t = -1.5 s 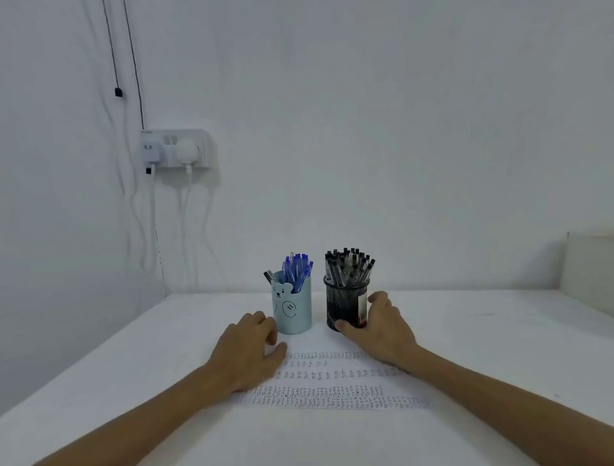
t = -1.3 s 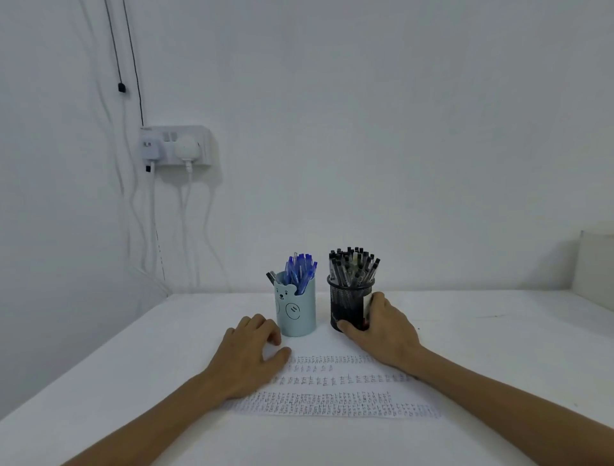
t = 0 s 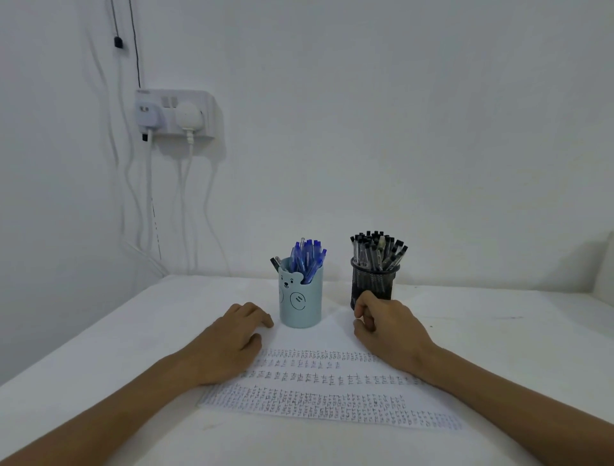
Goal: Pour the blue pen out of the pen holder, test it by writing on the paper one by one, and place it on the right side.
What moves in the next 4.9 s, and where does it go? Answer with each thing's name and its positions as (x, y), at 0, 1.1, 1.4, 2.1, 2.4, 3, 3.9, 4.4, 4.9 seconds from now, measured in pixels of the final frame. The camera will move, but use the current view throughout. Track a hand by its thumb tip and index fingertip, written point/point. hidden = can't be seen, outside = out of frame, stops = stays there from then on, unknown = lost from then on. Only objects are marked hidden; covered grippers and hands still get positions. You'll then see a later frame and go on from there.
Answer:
light blue bear pen holder: (300, 296) (291, 292) (272, 278) (278, 287) (290, 273) (301, 272) stops
bunch of blue pens: (305, 259) (288, 257) (251, 270) (244, 317) (255, 316) (250, 315) (246, 329) (227, 335) (233, 331)
blue ballpoint pen: hidden hidden hidden hidden hidden hidden hidden (226, 379) (222, 365)
left hand: (256, 330)/(272, 322) (233, 322)/(237, 319) (244, 319)/(229, 282) (249, 334)/(241, 313) (244, 330)/(245, 308) (240, 326)/(235, 310) (222, 310)/(234, 311) (213, 310)/(227, 314) (198, 317)/(213, 309)
right hand: (358, 322)/(361, 317) (278, 296)/(297, 270) (264, 305)/(273, 257) (309, 293)/(271, 269) (307, 286)/(286, 253) (292, 282)/(314, 276) (312, 321)/(308, 303) (258, 343)/(251, 336) (251, 355)/(241, 344)

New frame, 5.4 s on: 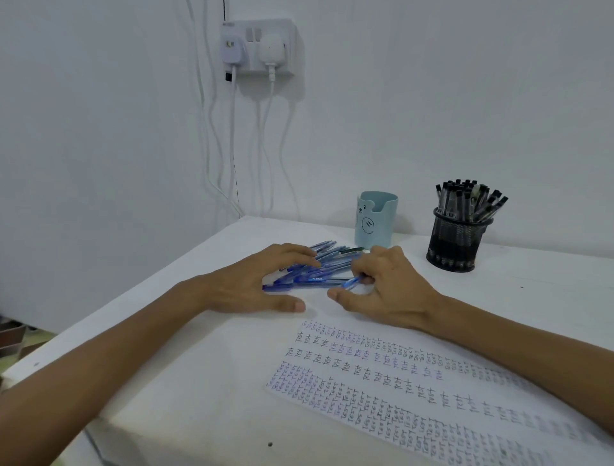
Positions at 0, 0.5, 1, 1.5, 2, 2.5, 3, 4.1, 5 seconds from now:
blue ballpoint pen: (353, 282) (357, 246) (335, 260) (337, 267) (336, 266) (335, 266) (334, 265) (367, 254) hidden
left hand: (304, 305)/(320, 265) (300, 337)/(325, 277) (302, 334)/(322, 273) (301, 335)/(322, 279) (301, 336)/(322, 280) (300, 335)/(322, 279) (300, 336)/(321, 278) (296, 327)/(320, 275) (295, 327)/(309, 270)
right hand: (329, 291)/(370, 289) (352, 225)/(330, 261) (313, 281)/(318, 290) (314, 292)/(321, 296) (315, 291)/(323, 297) (315, 290)/(322, 297) (315, 287)/(321, 292) (366, 229)/(360, 249) (366, 254)/(370, 249)

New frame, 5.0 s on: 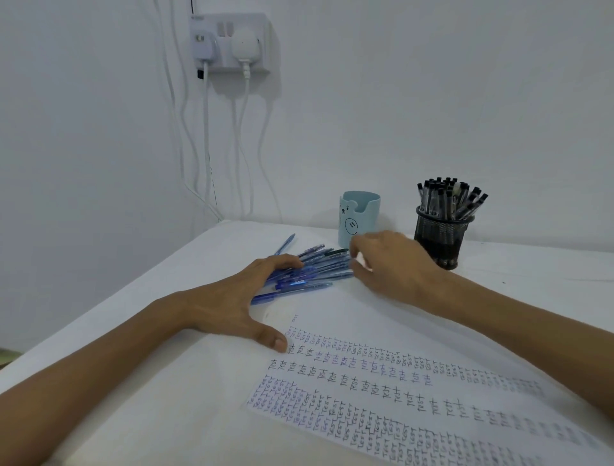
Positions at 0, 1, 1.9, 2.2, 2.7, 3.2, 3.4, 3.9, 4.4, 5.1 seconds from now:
blue ballpoint pen: hidden (319, 282) (368, 234) (360, 241) (328, 267) (326, 274) (326, 273) (327, 270) (328, 272) (343, 253)
left hand: (279, 336)/(293, 275) (289, 349)/(304, 265) (288, 349)/(311, 296) (288, 348)/(312, 295) (286, 346)/(306, 291) (285, 348)/(305, 292) (286, 348)/(306, 291) (289, 345)/(308, 290) (285, 348)/(306, 293) (286, 347)/(308, 296)
right hand: (351, 256)/(355, 251) (316, 287)/(338, 279) (341, 233)/(342, 249) (340, 238)/(335, 249) (304, 292)/(310, 299) (302, 302)/(307, 309) (302, 302)/(306, 308) (303, 300)/(309, 307) (303, 298)/(309, 305) (318, 243)/(319, 272)

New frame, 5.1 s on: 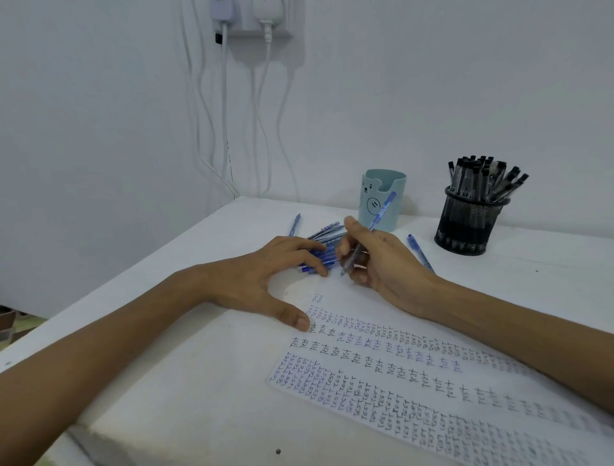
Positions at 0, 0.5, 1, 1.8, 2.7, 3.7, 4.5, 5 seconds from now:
blue ballpoint pen: (369, 233) (387, 221) (429, 243) hidden (431, 255) stops
blue ballpoint pen: hidden hidden hidden (332, 267) (357, 225) (352, 250) stops
left hand: (306, 326)/(329, 275) (306, 328)/(329, 277) (308, 326)/(331, 274) (308, 331)/(326, 251) (308, 327)/(325, 247) (306, 327)/(326, 274) stops
right hand: (342, 221)/(342, 251) (388, 201)/(373, 218) (416, 230)/(436, 236) (353, 259)/(348, 257) (337, 226)/(355, 252) (329, 279)/(334, 284) stops

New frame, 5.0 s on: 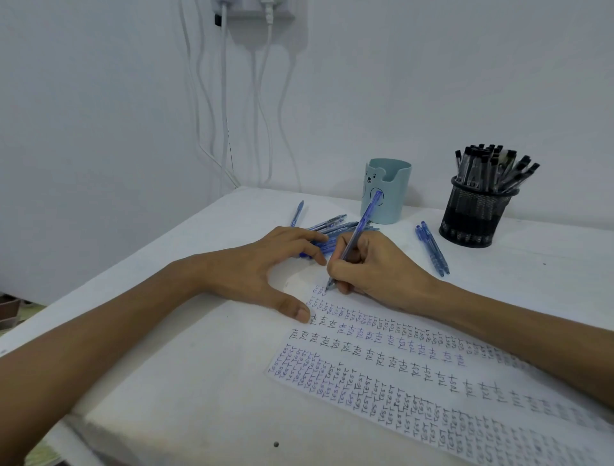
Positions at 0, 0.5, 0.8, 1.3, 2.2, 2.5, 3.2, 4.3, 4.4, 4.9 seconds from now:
blue ballpoint pen: (354, 241) (354, 240) (383, 222) (378, 223) (417, 248) stops
blue ballpoint pen: hidden hidden hidden hidden hidden (344, 253) (363, 228) (367, 227) (363, 235) (360, 244)
right hand: (329, 269)/(337, 276) (329, 265)/(338, 273) (357, 224)/(353, 242) (387, 202)/(371, 218) (368, 237)/(360, 228) (353, 248)/(354, 242) (349, 229)/(380, 236) (335, 248)/(334, 255) (332, 259)/(341, 264) (334, 273)/(341, 280)

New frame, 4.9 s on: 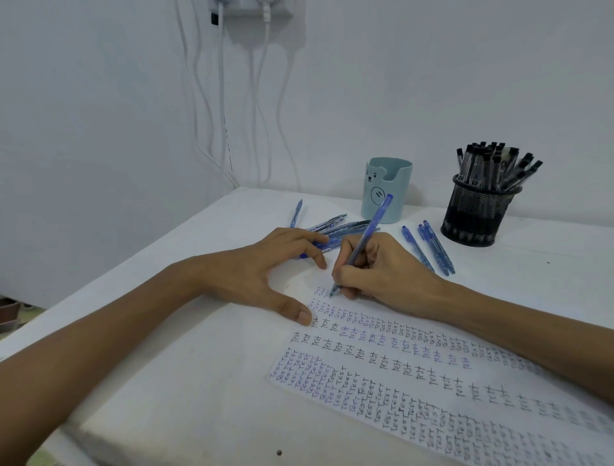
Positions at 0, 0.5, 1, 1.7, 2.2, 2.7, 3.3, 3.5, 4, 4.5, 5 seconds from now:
blue ballpoint pen: (362, 245) (361, 243) (360, 242) (366, 234) (373, 235) (402, 216) hidden hidden hidden hidden hidden
blue ballpoint pen: hidden hidden hidden hidden hidden hidden hidden hidden (347, 244) (376, 231) (388, 204)
right hand: (335, 274)/(342, 281) (336, 273)/(341, 279) (335, 271)/(342, 277) (340, 255)/(350, 263) (357, 215)/(355, 222) (389, 196)/(390, 216) (404, 219)/(420, 216) (366, 240)/(351, 227) (359, 238)/(360, 236) (353, 237)/(396, 239) (368, 198)/(369, 214)

